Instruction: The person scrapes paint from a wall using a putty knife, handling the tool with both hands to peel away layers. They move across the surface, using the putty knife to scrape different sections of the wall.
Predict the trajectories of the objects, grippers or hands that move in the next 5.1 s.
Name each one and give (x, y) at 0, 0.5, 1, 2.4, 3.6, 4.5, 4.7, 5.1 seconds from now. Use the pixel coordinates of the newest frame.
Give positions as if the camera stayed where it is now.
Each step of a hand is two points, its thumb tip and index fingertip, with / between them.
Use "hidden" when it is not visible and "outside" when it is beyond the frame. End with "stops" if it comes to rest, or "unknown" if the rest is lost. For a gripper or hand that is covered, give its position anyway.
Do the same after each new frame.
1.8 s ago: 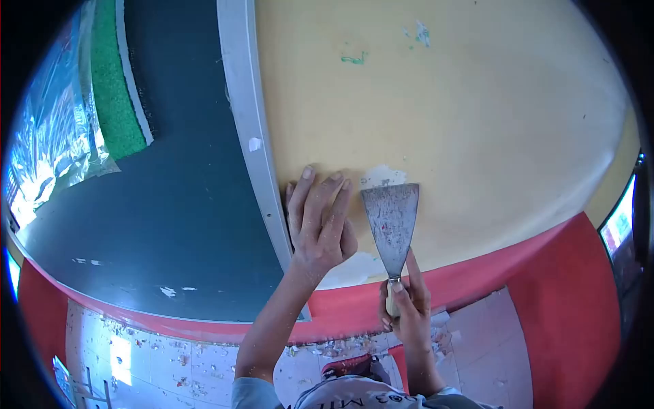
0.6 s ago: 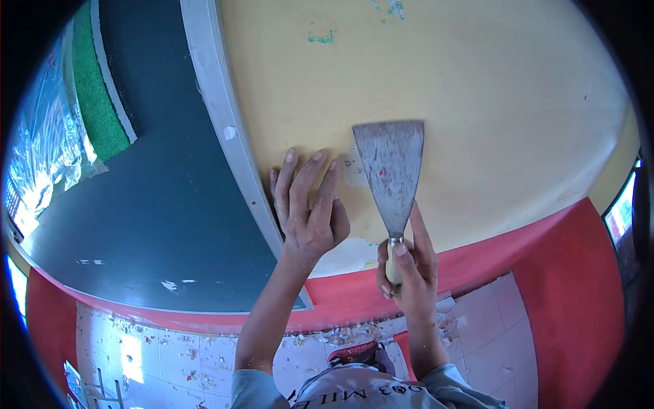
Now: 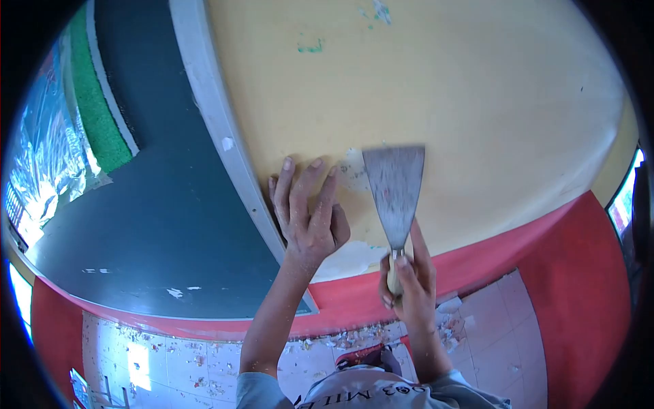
metal putty knife with pale handle: (395, 209) (402, 220) (403, 215) (396, 208) (390, 222) (386, 238) (389, 221) (380, 241)
left hand: (324, 197)/(329, 170) (325, 199)/(333, 173) (325, 201)/(333, 176) (326, 199)/(336, 176) (321, 201)/(334, 175) (328, 201)/(338, 175) (336, 202)/(342, 181) (370, 239)/(388, 233)
right hand: (398, 257)/(407, 217) (405, 265)/(413, 228) (405, 261)/(413, 223) (400, 256)/(407, 217) (396, 265)/(402, 227) (385, 278)/(393, 244) (386, 267)/(395, 231) (377, 282)/(384, 248)

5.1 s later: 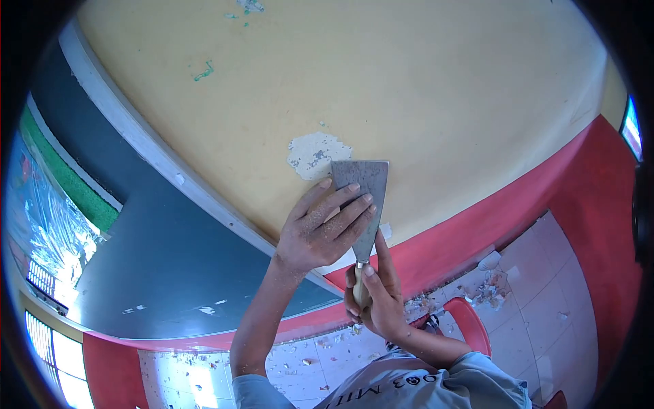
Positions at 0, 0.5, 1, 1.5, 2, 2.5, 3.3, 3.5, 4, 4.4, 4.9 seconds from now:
metal putty knife with pale handle: (365, 222) (372, 207) (380, 208) (389, 213) (390, 192) (398, 204) (396, 190) (399, 188) (398, 185) stops
left hand: (353, 222)/(369, 213) (364, 208)/(378, 200) (364, 204)/(383, 197) (375, 210)/(394, 201) (378, 195)/(392, 179) (386, 202)/(396, 193) (385, 190)/(396, 181) (392, 189)/(398, 174) (388, 184)/(397, 172) stops
right hand: (368, 266)/(374, 227) (377, 253)/(383, 213) (388, 254)/(391, 215) (397, 250)/(402, 213) (401, 237)/(405, 195) (405, 246)/(410, 206) (410, 234)/(411, 193) (416, 233)/(415, 191) stops

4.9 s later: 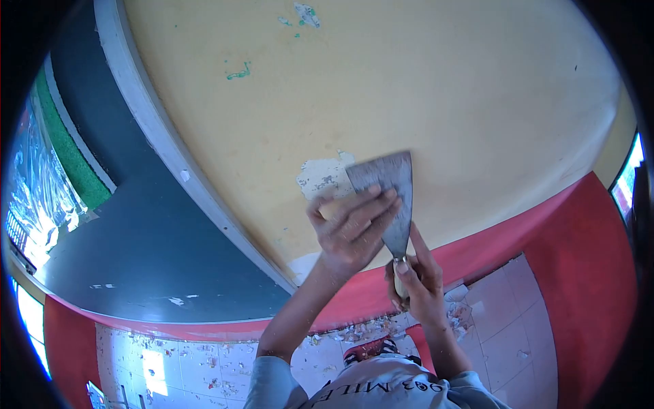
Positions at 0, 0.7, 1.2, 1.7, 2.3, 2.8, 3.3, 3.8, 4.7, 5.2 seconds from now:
metal putty knife with pale handle: (392, 218) (382, 201) (383, 225) (375, 212) (377, 223) (364, 208) (374, 219) (365, 226) (383, 211) (386, 228)
left hand: (387, 219)/(395, 205) (377, 199)/(386, 187) (378, 222)/(386, 211) (368, 210)/(375, 199) (369, 217)/(376, 206) (356, 211)/(363, 198) (370, 222)/(371, 210) (359, 220)/(360, 210) (379, 205)/(390, 199) (373, 220)/(388, 211)
right hand: (401, 263)/(407, 222) (392, 253)/(398, 205) (390, 267)/(396, 227) (385, 262)/(392, 217) (383, 266)/(391, 221) (374, 258)/(382, 212) (387, 265)/(391, 221) (382, 278)/(380, 240) (387, 270)/(394, 225) (386, 277)/(392, 237)

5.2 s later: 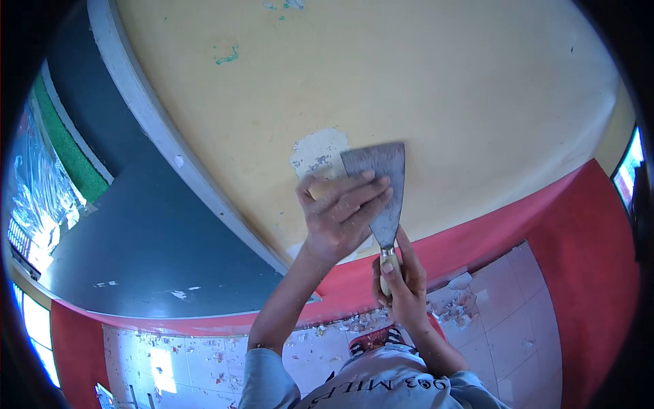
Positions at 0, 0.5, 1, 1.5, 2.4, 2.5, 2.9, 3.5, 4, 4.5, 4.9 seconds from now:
metal putty knife with pale handle: (383, 209) (378, 179) (385, 208) (385, 203) (382, 180) (384, 200) (385, 209) (371, 177) (380, 207) (370, 195) (370, 186)
left hand: (370, 201)/(384, 191) (367, 181)/(383, 167) (372, 206)/(390, 194) (371, 200)/(389, 187) (372, 175)/(386, 160) (374, 194)/(387, 183) (378, 204)/(389, 193) (362, 170)/(374, 159) (371, 199)/(380, 190) (359, 192)/(370, 182) (363, 179)/(367, 169)
right hand: (385, 259)/(390, 219) (383, 245)/(387, 200) (385, 259)/(391, 223) (385, 253)/(392, 215) (385, 239)/(391, 196) (386, 253)/(391, 214) (385, 256)/(388, 220) (379, 238)/(382, 195) (386, 259)/(388, 220) (379, 252)/(382, 211) (379, 247)/(382, 204)

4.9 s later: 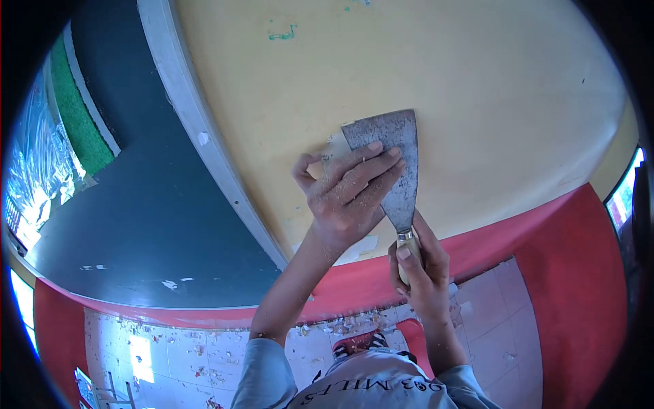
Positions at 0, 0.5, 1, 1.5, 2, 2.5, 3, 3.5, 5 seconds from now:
metal putty knife with pale handle: (394, 188) (398, 207) (392, 196) (390, 192) (391, 210) (383, 188) (390, 199) (390, 208) (446, 266)
left hand: (389, 181)/(396, 171) (389, 200)/(400, 188) (382, 190)/(391, 179) (383, 186)/(390, 176) (379, 200)/(387, 188) (381, 192)/(383, 178) (388, 202)/(390, 192) (387, 213)/(388, 201) (374, 142)/(336, 83)
right hand: (398, 249)/(402, 207) (402, 259)/(405, 221) (398, 253)/(402, 211) (396, 252)/(399, 209) (399, 258)/(402, 220) (392, 247)/(396, 205) (403, 255)/(405, 216) (399, 252)/(399, 215) (440, 292)/(438, 281)

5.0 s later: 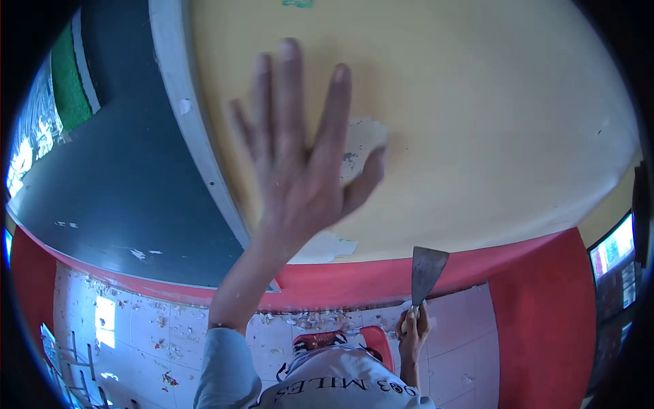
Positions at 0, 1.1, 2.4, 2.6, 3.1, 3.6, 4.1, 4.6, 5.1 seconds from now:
metal putty knife with pale handle: (422, 285) (390, 313) (383, 290) (388, 285) (405, 275) (426, 262) (450, 246) (405, 329) (376, 368)
left hand: (377, 146)/(349, 71) (270, 369)/(263, 362) (266, 351)/(264, 347) (287, 335)/(288, 333) unknown
right hand: (411, 310)/(411, 298) (384, 333)/(387, 331) (383, 295)/(389, 302) (390, 286)/(399, 293) unknown

